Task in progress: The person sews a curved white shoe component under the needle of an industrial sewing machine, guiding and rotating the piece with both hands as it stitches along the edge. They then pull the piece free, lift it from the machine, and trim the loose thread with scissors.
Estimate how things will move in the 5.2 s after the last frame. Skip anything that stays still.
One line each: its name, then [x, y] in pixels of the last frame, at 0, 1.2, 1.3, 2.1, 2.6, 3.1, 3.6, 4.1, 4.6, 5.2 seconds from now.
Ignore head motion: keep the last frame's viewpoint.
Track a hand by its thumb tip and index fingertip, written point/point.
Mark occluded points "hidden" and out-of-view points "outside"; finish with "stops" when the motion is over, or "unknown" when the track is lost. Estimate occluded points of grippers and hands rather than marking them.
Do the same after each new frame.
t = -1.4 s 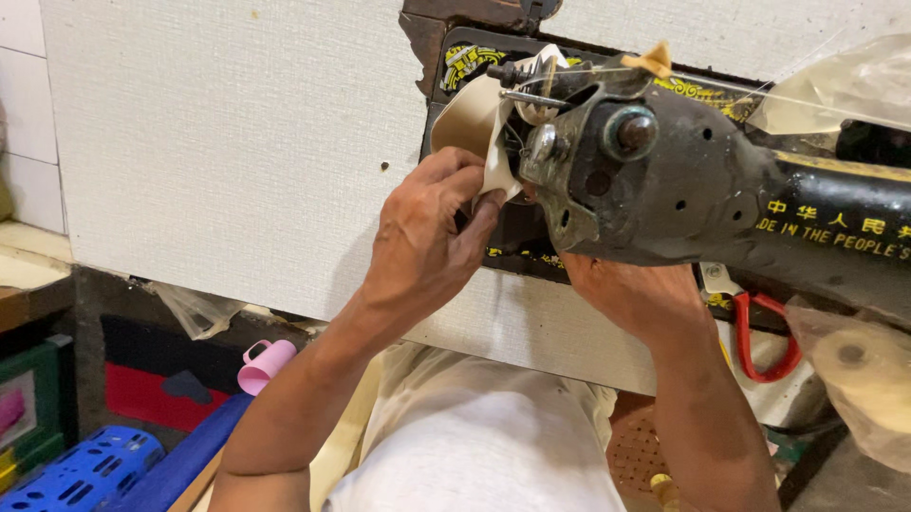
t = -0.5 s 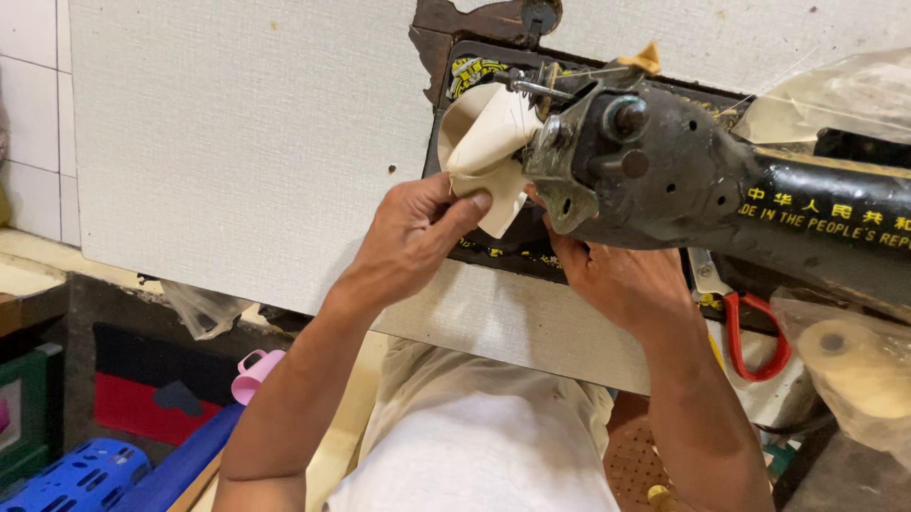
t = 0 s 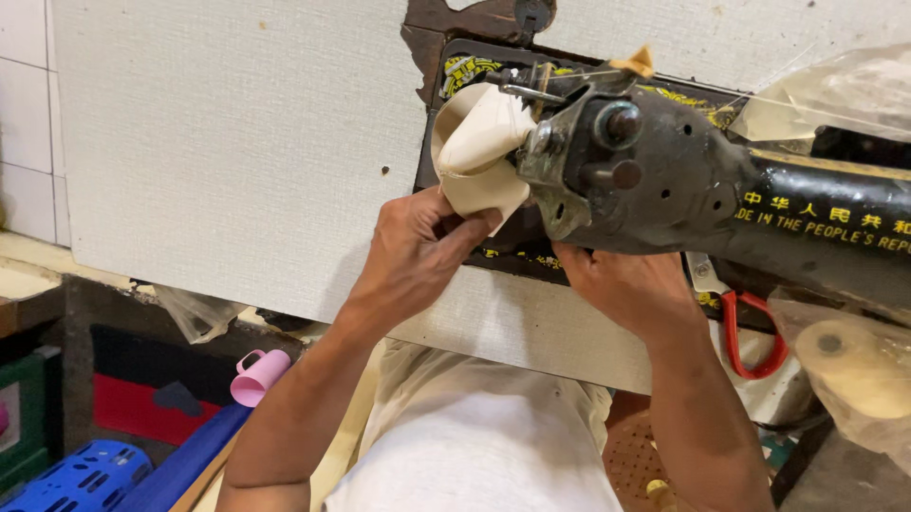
curved white shoe component: [481, 148] [468, 158] [468, 141] [472, 157] [473, 148] [472, 144] [464, 129] [463, 134] [462, 148] [467, 150]
left hand: [495, 215]/[499, 209] [510, 249]/[520, 225] [491, 238]/[513, 199] [454, 188]/[448, 174] [460, 185]/[451, 181] [457, 188]/[426, 168] [484, 226]/[496, 198] [483, 232]/[485, 225] [480, 209]/[481, 193] [457, 200]/[444, 186]
right hand: [555, 230]/[555, 196] [543, 239]/[549, 190] [543, 243]/[548, 198] [550, 236]/[546, 197] [560, 227]/[556, 175] [551, 231]/[554, 177] [553, 243]/[552, 197] [544, 244]/[550, 224] [540, 245]/[547, 224] [544, 232]/[547, 207]

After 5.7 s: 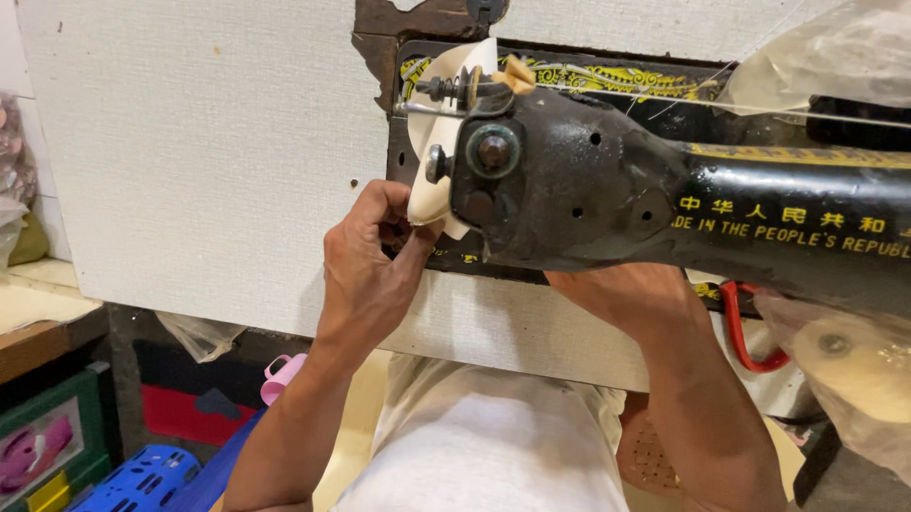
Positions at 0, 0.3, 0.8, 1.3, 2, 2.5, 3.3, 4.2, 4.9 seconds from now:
curved white shoe component: [436, 142] [434, 140] [428, 142] [437, 152] [429, 129] [434, 142] [414, 153] [415, 158] [424, 146]
left hand: [441, 220]/[423, 208] [437, 215]/[425, 205] [450, 200]/[425, 132] [455, 221]/[456, 202] [383, 141]/[383, 153] [481, 247]/[490, 197] [485, 274]/[486, 226] [514, 258]/[520, 229] [495, 257]/[500, 232]
right hand: [606, 165]/[576, 150] [591, 172]/[570, 142] [595, 182]/[567, 172] [486, 246]/[482, 198] [476, 206]/[482, 189] [528, 241]/[519, 215] [579, 213]/[575, 176] [557, 246]/[554, 202] [565, 224]/[547, 178]

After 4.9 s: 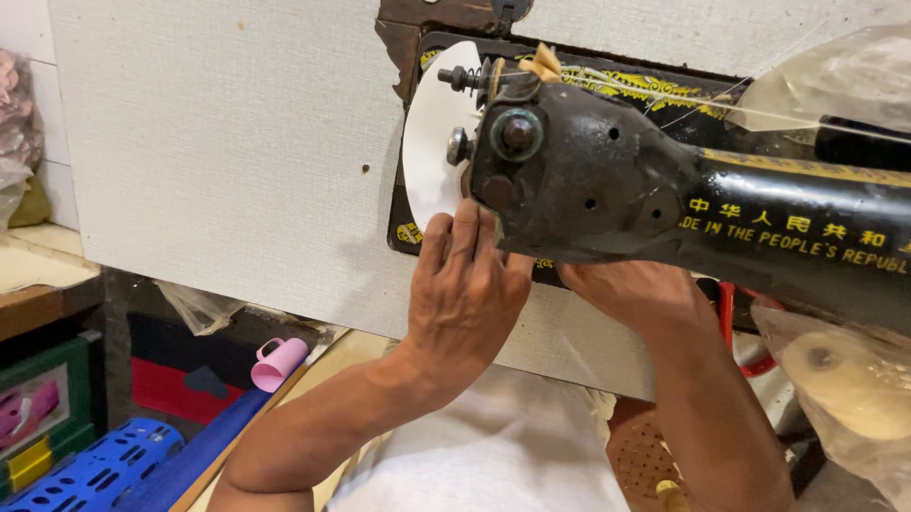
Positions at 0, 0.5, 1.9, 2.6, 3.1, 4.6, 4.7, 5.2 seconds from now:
curved white shoe component: [436, 139] [443, 138] [434, 142] [437, 140] [436, 134] [427, 124] [425, 123] [426, 132]
left hand: [497, 254]/[504, 230] [495, 250]/[484, 231] [482, 266]/[484, 226] [483, 254]/[491, 212] [461, 238]/[477, 199] [462, 224]/[475, 191] [464, 226]/[475, 192] [487, 245]/[491, 202]
right hand: [569, 228]/[554, 181] [566, 225]/[552, 177] [573, 218]/[558, 168] [546, 227]/[545, 179] [560, 223]/[516, 185] [539, 229]/[514, 184] [541, 228]/[516, 183] [558, 235]/[549, 180]

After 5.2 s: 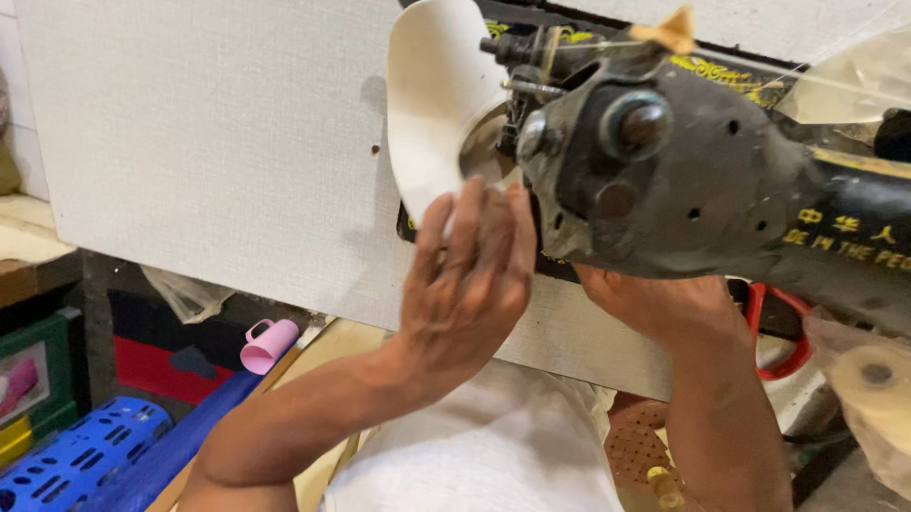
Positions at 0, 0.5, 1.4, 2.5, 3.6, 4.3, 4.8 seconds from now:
curved white shoe component: [441, 111] [435, 145] [447, 166] [444, 138] [443, 142] [438, 130] [439, 140]
left hand: [503, 236]/[512, 191] [474, 227]/[483, 202] [492, 269]/[500, 243] [502, 253]/[507, 227] [513, 254]/[513, 235] [504, 235]/[512, 210] [513, 249]/[513, 234]
right hand: [576, 227]/[572, 169] [554, 232]/[558, 184] [512, 239]/[524, 249] [551, 213]/[537, 173] [561, 221]/[535, 173] [569, 215]/[552, 170] [574, 228]/[557, 180]

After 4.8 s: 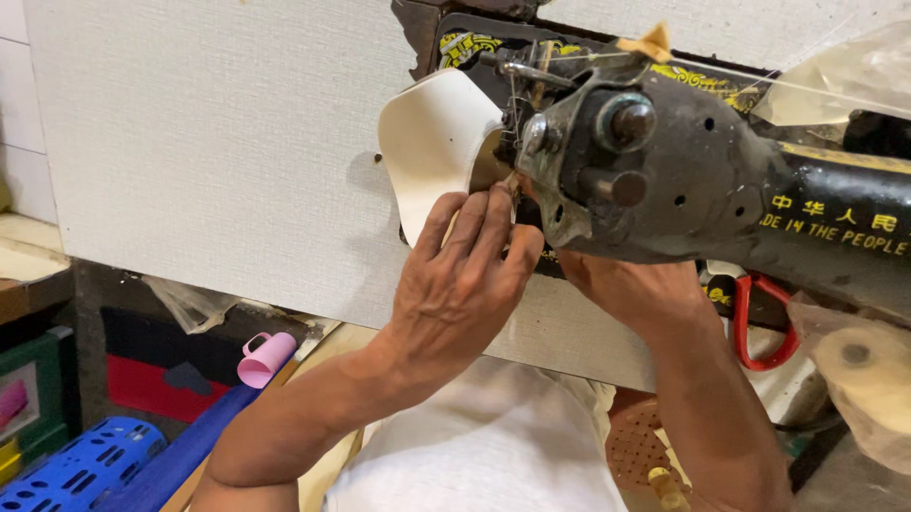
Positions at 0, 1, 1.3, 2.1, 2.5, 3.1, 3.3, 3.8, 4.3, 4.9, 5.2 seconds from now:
curved white shoe component: [438, 148] [438, 164] [431, 136] [425, 152] [422, 164] [432, 134] [440, 139] [465, 133] [446, 155] [446, 142] [439, 146]
left hand: [513, 249]/[512, 236] [502, 256]/[502, 240] [480, 222]/[487, 172] [486, 227]/[491, 172] [488, 235]/[496, 168] [479, 237]/[493, 195] [465, 236]/[484, 206] [443, 211]/[436, 173] [448, 229]/[449, 221] [464, 244]/[477, 210] [463, 222]/[479, 204]
right hand: [569, 229]/[552, 184] [588, 217]/[570, 170] [554, 211]/[538, 170] [639, 104]/[616, 49] [589, 206]/[566, 167] [548, 211]/[542, 179] [535, 216]/[521, 178] [535, 215]/[537, 168] [558, 222]/[576, 161] [548, 227]/[547, 184] [558, 212]/[556, 173]

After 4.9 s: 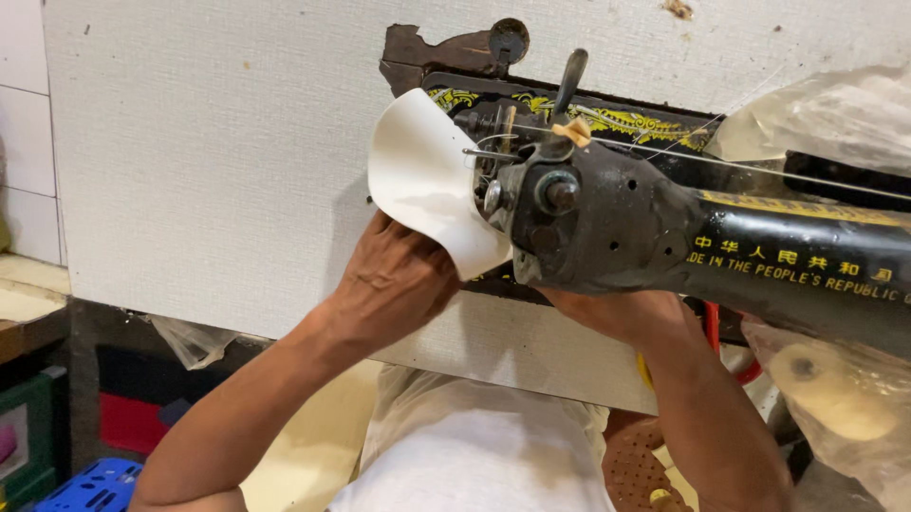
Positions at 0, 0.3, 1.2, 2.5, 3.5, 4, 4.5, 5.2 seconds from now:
curved white shoe component: [433, 182] [426, 186] [450, 188] [471, 198] [476, 224] [450, 163] [460, 143] [419, 171]
left hand: [452, 275]/[463, 243] [451, 255]/[464, 238] [461, 236]/[484, 217] [462, 254]/[480, 210] [467, 272]/[493, 240] [445, 255]/[472, 254] [435, 254]/[442, 238] [470, 275]/[476, 229]
right hand: [530, 258]/[526, 219] [539, 244]/[534, 208] [606, 183]/[527, 196] [587, 230]/[549, 207] [614, 198]/[548, 204] [536, 246]/[519, 194] [521, 253]/[507, 214] [583, 204]/[559, 172]

